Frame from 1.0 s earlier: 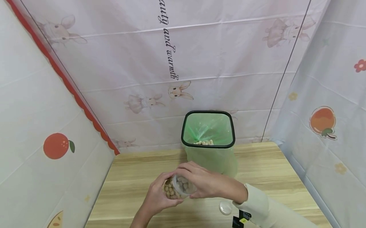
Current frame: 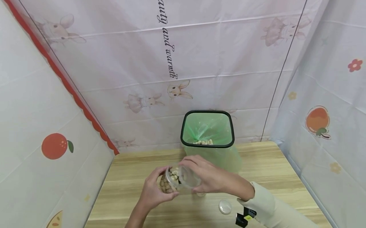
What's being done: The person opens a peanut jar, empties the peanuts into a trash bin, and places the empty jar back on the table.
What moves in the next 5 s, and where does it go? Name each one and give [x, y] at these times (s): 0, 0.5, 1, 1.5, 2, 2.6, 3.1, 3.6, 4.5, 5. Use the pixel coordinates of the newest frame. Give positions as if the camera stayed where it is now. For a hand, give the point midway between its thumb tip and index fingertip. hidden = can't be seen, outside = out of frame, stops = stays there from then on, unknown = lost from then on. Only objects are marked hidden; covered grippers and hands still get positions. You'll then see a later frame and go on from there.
wide clear plastic peanut jar: [171, 181] [168, 170] [164, 162] [163, 154] [165, 149] [168, 146] [169, 143] [173, 136] [176, 130] [176, 130]
large clear plastic lid: [189, 176] [199, 176] [210, 176] [226, 176] [237, 181] [244, 186] [247, 196] [247, 198] [248, 198] [250, 198]
left hand: [172, 179] [166, 170] [162, 162] [160, 155] [163, 150] [165, 147] [166, 142] [170, 135] [172, 131] [173, 130]
right hand: [183, 178] [191, 177] [203, 177] [217, 175] [230, 180] [239, 189] [243, 195] [243, 198] [243, 198] [244, 194]

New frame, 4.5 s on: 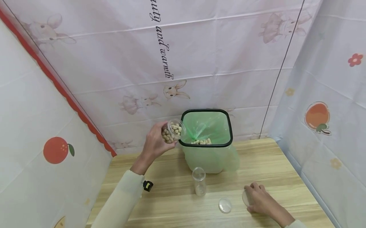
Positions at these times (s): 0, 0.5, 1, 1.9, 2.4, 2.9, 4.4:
right hand: [243, 197] [244, 194] [245, 172] [238, 139] [232, 132] [229, 130] [229, 128]

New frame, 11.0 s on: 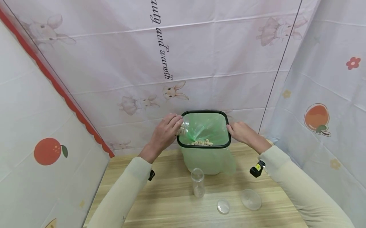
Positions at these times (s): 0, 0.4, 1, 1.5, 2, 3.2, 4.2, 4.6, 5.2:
wide clear plastic peanut jar: [181, 126] [182, 126] [182, 126] [183, 126] [183, 126] [185, 127] [176, 126] [164, 131] [162, 151]
left hand: [177, 123] [178, 123] [178, 123] [178, 122] [179, 122] [183, 125] [172, 125] [161, 132] [159, 154]

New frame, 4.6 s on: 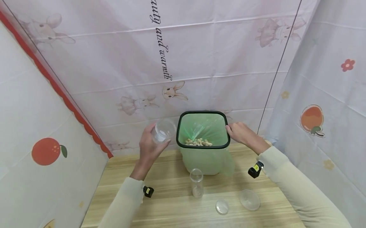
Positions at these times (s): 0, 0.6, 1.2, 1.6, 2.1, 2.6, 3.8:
wide clear plastic peanut jar: [164, 132] [162, 152] [167, 172] [169, 179] [171, 185] [172, 187] [170, 188]
left hand: [160, 132] [159, 154] [164, 172] [166, 179] [168, 186] [169, 187] [166, 189]

